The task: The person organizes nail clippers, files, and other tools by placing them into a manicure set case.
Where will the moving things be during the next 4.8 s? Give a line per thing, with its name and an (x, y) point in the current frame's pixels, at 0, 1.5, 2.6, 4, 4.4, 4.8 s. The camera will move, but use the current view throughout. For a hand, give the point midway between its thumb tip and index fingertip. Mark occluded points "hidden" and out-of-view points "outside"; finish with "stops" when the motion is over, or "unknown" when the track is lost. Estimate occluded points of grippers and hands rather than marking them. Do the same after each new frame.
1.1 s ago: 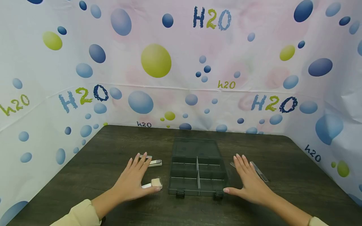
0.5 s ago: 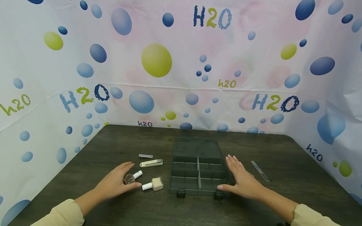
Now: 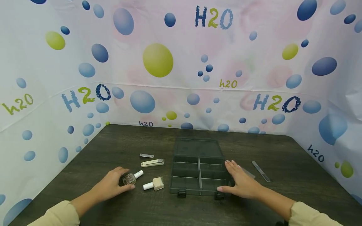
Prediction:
clear nail polish bottle with white cap: (132, 178) (138, 171) (165, 166) (182, 178) stops
left hand: (131, 180) (133, 174) (161, 168) (178, 181) (174, 184) (175, 174)

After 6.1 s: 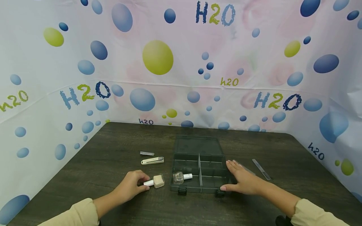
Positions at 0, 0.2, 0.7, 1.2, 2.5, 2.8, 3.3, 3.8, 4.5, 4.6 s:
cream nail polish bottle with white cap: (156, 182) (156, 182) (155, 180) (157, 174) (190, 178) (190, 181) (189, 184) stops
left hand: (150, 187) (149, 186) (149, 181) (150, 175) (184, 178) (185, 182) (184, 181) (172, 165) (153, 160) (152, 160)

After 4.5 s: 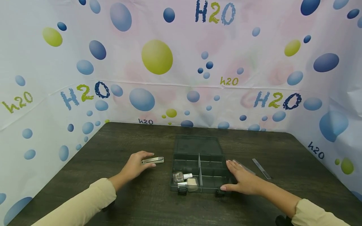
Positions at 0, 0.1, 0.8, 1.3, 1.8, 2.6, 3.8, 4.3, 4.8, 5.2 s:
large cream and silver nail clipper: (153, 161) (152, 161) (153, 161) (153, 161) (155, 162) (163, 156) (188, 160) (188, 162) stops
left hand: (153, 160) (152, 160) (147, 164) (147, 165) (148, 165) (156, 159) (183, 161) (179, 163) (180, 162) (179, 151)

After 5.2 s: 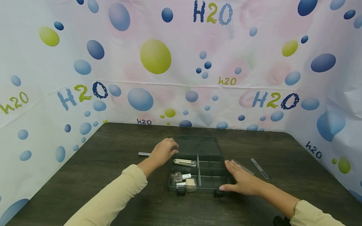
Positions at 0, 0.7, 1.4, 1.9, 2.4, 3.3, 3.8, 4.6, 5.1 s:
small silver nail clipper: (145, 154) (145, 154) (146, 154) (146, 154) (145, 155) (150, 154) (161, 154) (181, 162) (186, 164)
left hand: (178, 151) (150, 145) (142, 151) (140, 155) (139, 156) (144, 154) (154, 155) (176, 162) (182, 163)

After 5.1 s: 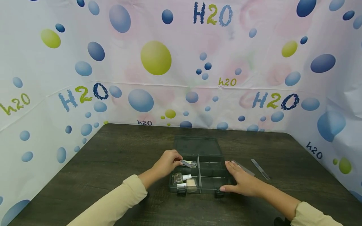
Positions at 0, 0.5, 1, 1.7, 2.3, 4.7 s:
left hand: (183, 163) (183, 167) (181, 168) (184, 159) (180, 173) unknown

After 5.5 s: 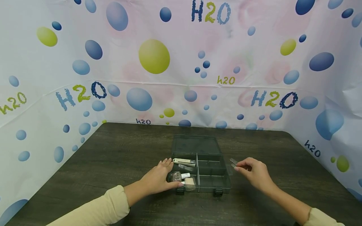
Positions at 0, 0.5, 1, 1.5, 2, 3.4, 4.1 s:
small clear artificial nail tip: (234, 166) (217, 167) (204, 181) (205, 182) stops
right hand: (235, 169) (218, 170) (205, 182) (205, 184) (211, 173) (255, 181) (261, 187)

